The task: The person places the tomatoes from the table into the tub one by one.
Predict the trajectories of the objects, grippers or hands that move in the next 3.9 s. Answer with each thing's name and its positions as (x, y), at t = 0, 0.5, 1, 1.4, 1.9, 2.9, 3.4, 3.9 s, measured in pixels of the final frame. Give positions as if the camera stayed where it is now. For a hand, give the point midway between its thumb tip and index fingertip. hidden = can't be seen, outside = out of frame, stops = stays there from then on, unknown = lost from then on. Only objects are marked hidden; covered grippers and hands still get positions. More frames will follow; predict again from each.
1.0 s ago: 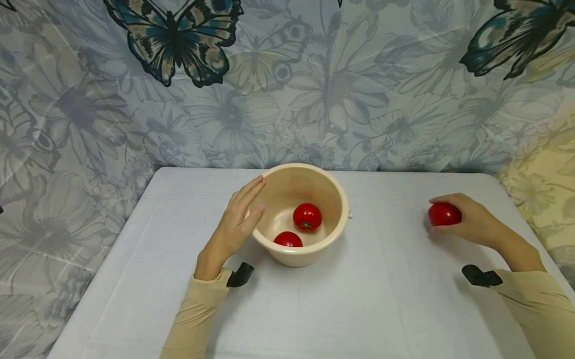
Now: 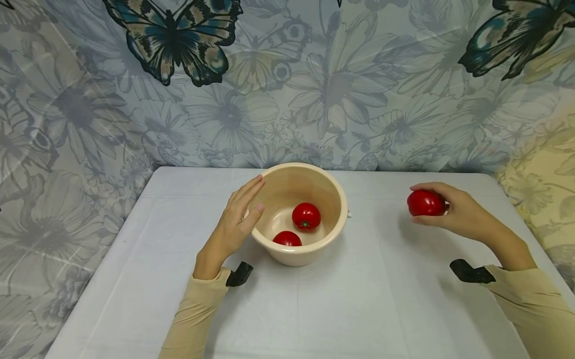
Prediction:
red tomato: (426, 203) (419, 199) (409, 191) (397, 184) (378, 180) (332, 184) (312, 189) (301, 196)
right hand: (423, 205) (415, 202) (405, 193) (397, 186) (376, 183) (329, 191) (309, 194) (299, 199)

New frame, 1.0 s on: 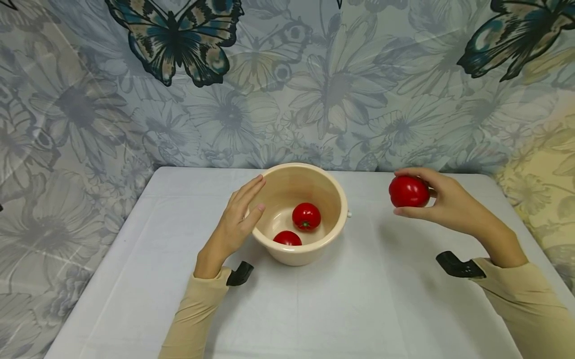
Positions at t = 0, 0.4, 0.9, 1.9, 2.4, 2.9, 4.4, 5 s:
red tomato: (409, 191) (397, 184) (378, 180) (332, 184) (312, 189) (301, 195) (283, 210) (285, 213)
right hand: (405, 193) (396, 186) (376, 183) (330, 190) (310, 194) (299, 199) (284, 215) (288, 218)

